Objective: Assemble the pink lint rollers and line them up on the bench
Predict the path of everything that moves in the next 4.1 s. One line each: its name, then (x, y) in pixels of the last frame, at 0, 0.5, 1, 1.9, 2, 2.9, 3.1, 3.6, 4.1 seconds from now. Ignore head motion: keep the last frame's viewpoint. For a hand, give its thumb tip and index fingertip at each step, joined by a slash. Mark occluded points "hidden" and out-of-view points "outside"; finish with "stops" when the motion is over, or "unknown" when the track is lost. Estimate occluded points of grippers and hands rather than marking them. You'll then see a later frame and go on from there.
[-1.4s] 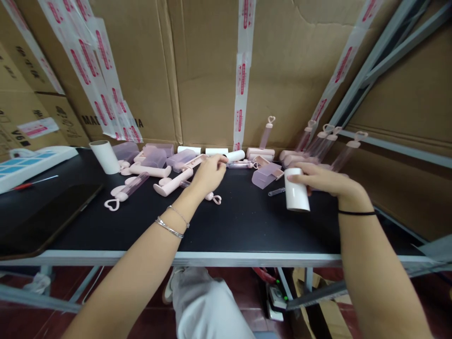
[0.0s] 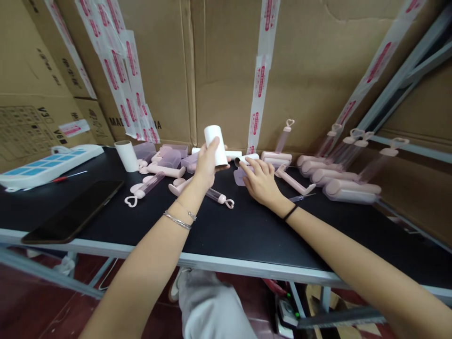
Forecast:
white adhesive roll: (215, 147) (202, 143) (191, 138) (192, 145) (199, 147) (251, 171) (249, 174) (255, 170) (258, 164)
pink roller frame with heart handle: (189, 187) (206, 189) (236, 159) (240, 176) (229, 187) stops
left hand: (216, 137)/(219, 142) (192, 132)/(208, 134) (182, 126)/(197, 132) (191, 133)/(195, 141) (199, 135)/(200, 142) unknown
right hand: (245, 178)/(238, 165) (232, 199)/(223, 191) (266, 176)/(257, 167) (262, 181)/(263, 182) (251, 191)/(252, 193) (249, 183)/(253, 172) (252, 186)/(255, 173) (255, 181)/(260, 168) (258, 173)/(266, 164)

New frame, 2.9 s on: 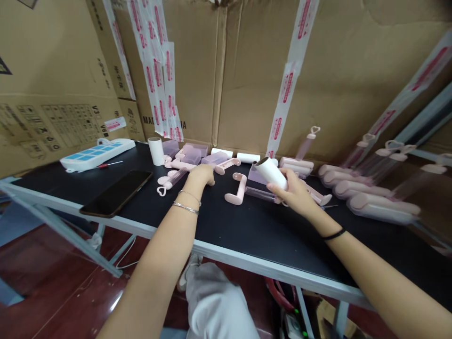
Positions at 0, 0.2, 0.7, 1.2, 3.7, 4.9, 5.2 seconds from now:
white adhesive roll: (271, 173) (268, 176) (276, 172) (280, 167) (297, 158) (277, 179) (280, 177)
round pink end cap: hidden hidden hidden (216, 192) (171, 185) stops
pink roller frame with heart handle: (181, 170) (181, 170) (181, 170) (181, 170) hidden (192, 173) (192, 173)
right hand: (268, 185)/(273, 175) (271, 187)/(276, 175) (275, 183)/(281, 171) (279, 176)/(287, 168) (307, 158)/(293, 163) unknown

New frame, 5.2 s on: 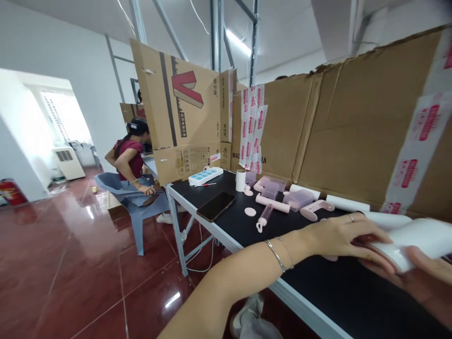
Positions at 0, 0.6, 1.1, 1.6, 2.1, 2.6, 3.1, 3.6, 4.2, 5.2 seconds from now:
white adhesive roll: (417, 243) (389, 239) (324, 189) (349, 207) (341, 201) (339, 210) (330, 213) (314, 202) (340, 210) (347, 220)
pink roller frame with heart handle: hidden hidden (361, 239) (386, 223) (385, 221) (378, 228) (370, 231) (369, 226) (380, 227) (386, 234)
left hand: (383, 258)/(391, 248) (401, 293)/(403, 213) (330, 200)/(316, 176) (350, 208)/(350, 190) (343, 201)/(340, 183) (348, 208)/(355, 193) (344, 207)/(353, 207) (320, 191)/(309, 184) (356, 207)/(336, 184) (370, 230)/(347, 196)

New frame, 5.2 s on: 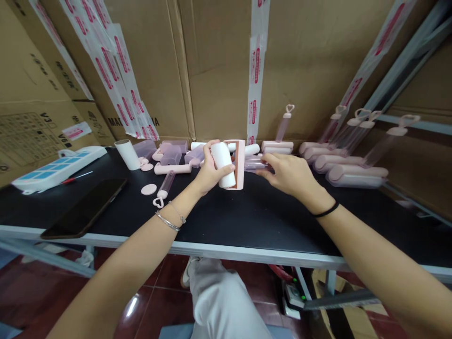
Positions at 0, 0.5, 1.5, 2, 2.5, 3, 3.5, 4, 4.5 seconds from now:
white adhesive roll: (223, 165) (244, 183) (250, 183) (248, 178) (224, 168) (231, 151) (224, 158) (228, 151) (226, 152)
pink roller frame with heart handle: (244, 165) (258, 179) (261, 185) (254, 181) (238, 165) (244, 153) (239, 159) (242, 154) (242, 155)
translucent purple roller cover: (194, 155) (194, 155) (194, 155) (194, 155) (194, 155) (196, 154) (223, 146) (215, 150) (223, 152)
left hand: (235, 167)/(220, 144) (252, 177)/(237, 162) (262, 180)/(252, 162) (263, 183)/(248, 146) (217, 145)/(209, 134) (197, 159)/(189, 150) (216, 152)/(218, 145) (211, 154)/(216, 146) (217, 151)/(219, 144)
right hand: (258, 171)/(263, 165) (254, 167)/(246, 158) (258, 161)/(250, 164) (258, 167)/(250, 161) (266, 168)/(266, 160) (269, 165)/(275, 162) (264, 168)/(269, 166) stops

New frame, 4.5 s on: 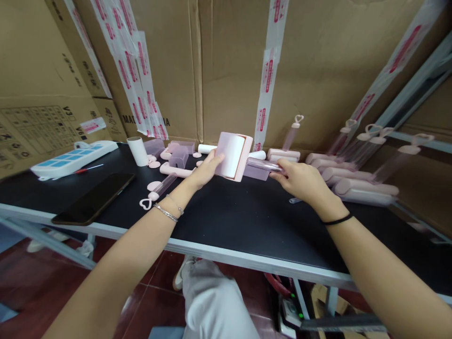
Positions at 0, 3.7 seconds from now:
white adhesive roll: (233, 156) (385, 202)
pink roller frame with heart handle: (249, 160) (382, 183)
translucent purple roller cover: (230, 155) (384, 206)
left hand: (224, 154)/(227, 148) (169, 188)/(166, 182)
right hand: (272, 174)/(277, 172) (306, 168)/(316, 155)

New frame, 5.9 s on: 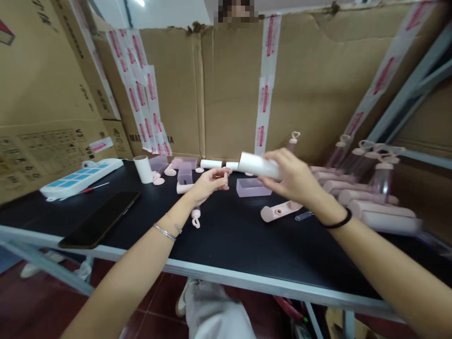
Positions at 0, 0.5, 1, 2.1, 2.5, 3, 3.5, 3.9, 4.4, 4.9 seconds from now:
white adhesive roll: (260, 166) (258, 195) (237, 179) (244, 180) (243, 181) (213, 160) (231, 169) (241, 182) (245, 189) (248, 190)
pink roller bracket without handle: (281, 210) (281, 210) (281, 210) (281, 210) (281, 210) (281, 210) (278, 196) (274, 188) (267, 192) (263, 194)
round pink end cap: (225, 179) (239, 190) hidden hidden hidden hidden hidden hidden hidden hidden
left hand: (229, 180)/(229, 173) (246, 192)/(245, 179) (236, 178)/(222, 175) (244, 186)/(227, 180) (242, 188)/(225, 180) (208, 159)/(209, 162) (225, 168)/(228, 171) (241, 181)/(242, 183) (251, 204)/(248, 185) (253, 205)/(250, 186)
right hand: (261, 177)/(260, 159) (258, 202)/(256, 188) (292, 183)/(288, 180) (260, 199)/(265, 168) (263, 203)/(263, 165) (294, 187)/(284, 180) (273, 197)/(280, 199) (276, 177)/(272, 187) (267, 189)/(261, 185) (263, 194)/(257, 186)

